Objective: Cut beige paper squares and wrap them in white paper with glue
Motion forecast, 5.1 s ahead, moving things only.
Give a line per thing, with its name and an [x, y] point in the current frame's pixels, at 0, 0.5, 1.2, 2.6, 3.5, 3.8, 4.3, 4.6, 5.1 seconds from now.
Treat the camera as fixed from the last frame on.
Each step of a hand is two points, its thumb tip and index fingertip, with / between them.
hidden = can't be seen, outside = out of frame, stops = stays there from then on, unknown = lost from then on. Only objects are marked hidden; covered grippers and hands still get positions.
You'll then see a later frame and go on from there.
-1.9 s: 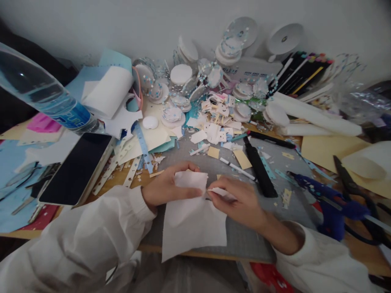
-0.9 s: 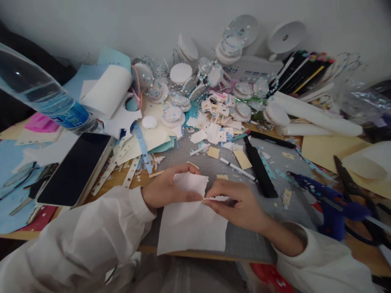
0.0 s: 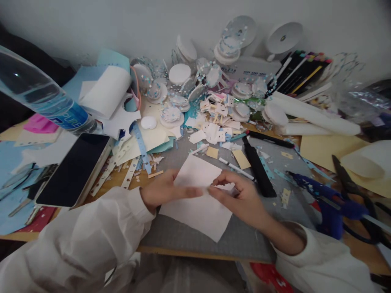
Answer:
large white paper sheet: [197, 205] [201, 213] [198, 227] [128, 109] [139, 160] [146, 155] [121, 84] [128, 83] [128, 87]
small white paper piece: hidden hidden hidden [223, 202] [191, 217] stops
left hand: [201, 187]/[200, 186] [203, 192]/[201, 188] [206, 198]/[200, 199] [120, 97]/[66, 49] [177, 213]/[175, 203] [149, 160]/[147, 146] [100, 80]/[104, 79] [154, 125]/[144, 101] [184, 258]/[197, 229]
right hand: [209, 188]/[211, 188] [206, 195]/[204, 196] [204, 201]/[205, 206] [224, 201]/[219, 192] [257, 223]/[249, 209] [205, 245]/[192, 230] [208, 243]/[195, 235] [208, 242]/[194, 230] [221, 211]/[218, 189]

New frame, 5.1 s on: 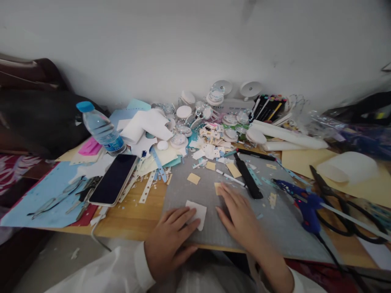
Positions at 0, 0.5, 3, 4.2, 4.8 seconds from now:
beige paper square: [218, 188] [218, 216] [191, 205] [195, 210] [196, 210]
blue hot glue gun: [305, 201] [305, 201] hidden [242, 215] [242, 214]
left hand: [193, 247]/[202, 223] [192, 234]/[198, 216] [188, 203]/[194, 196] [193, 206]/[198, 198] [195, 207]/[200, 198]
right hand: [220, 209]/[216, 191] [219, 242]/[216, 215] unknown

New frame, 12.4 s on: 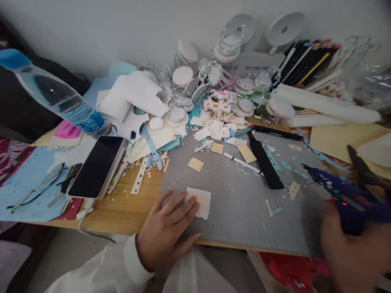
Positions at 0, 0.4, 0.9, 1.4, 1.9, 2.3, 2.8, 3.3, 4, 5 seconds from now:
blue hot glue gun: [348, 199] [337, 195] [339, 196] [317, 194] [294, 192] [286, 190] [286, 194] [257, 211] [244, 206] [247, 210]
left hand: [196, 230]/[202, 206] [195, 223]/[203, 209] [195, 230]/[201, 208] [194, 249]/[203, 223] [208, 235]/[209, 213] [204, 236]/[209, 213] [206, 235]/[207, 209] [203, 228]/[204, 205] stops
right hand: [323, 205]/[358, 190] [316, 203]/[342, 195] [322, 210]/[334, 204] unknown

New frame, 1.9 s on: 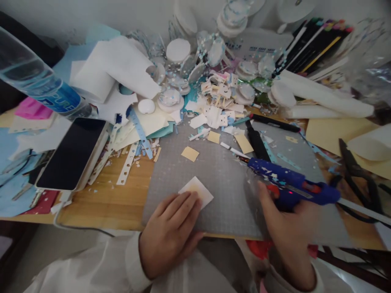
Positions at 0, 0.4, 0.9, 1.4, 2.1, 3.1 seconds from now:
blue hot glue gun: [290, 184] [282, 182] [282, 186] [251, 202] [239, 197] [242, 202]
left hand: [200, 229]/[202, 205] [196, 228]/[202, 205] [198, 227]/[200, 200] [195, 220]/[197, 197] stops
right hand: [260, 184]/[270, 191] [254, 182]/[264, 192] [254, 188]/[264, 200] [238, 204]/[244, 201] [232, 200]/[237, 195] [237, 206]/[243, 199]

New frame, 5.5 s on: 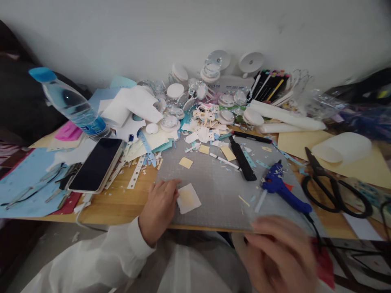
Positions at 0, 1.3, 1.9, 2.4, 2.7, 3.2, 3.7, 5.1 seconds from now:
small white paper piece: [188, 199] [192, 172] [191, 175] [191, 175] [189, 178] [188, 178] [190, 173] [192, 170]
beige paper square: [189, 198] [191, 171] [192, 174] [191, 175] [190, 179] [186, 179] [190, 173] hidden
left hand: [174, 192]/[182, 183] [188, 163]/[188, 167] [191, 170]/[189, 167] [192, 172]/[191, 167] [191, 169]/[193, 168] [191, 169]/[190, 171] [189, 165]/[188, 165] [190, 167]/[191, 168]
right hand: [247, 236]/[240, 231] [202, 159]/[198, 167] [195, 168]/[194, 177] [196, 173]/[195, 183] [194, 177]/[200, 188] [194, 179]/[198, 187] [196, 174]/[200, 182] [197, 170]/[199, 172]

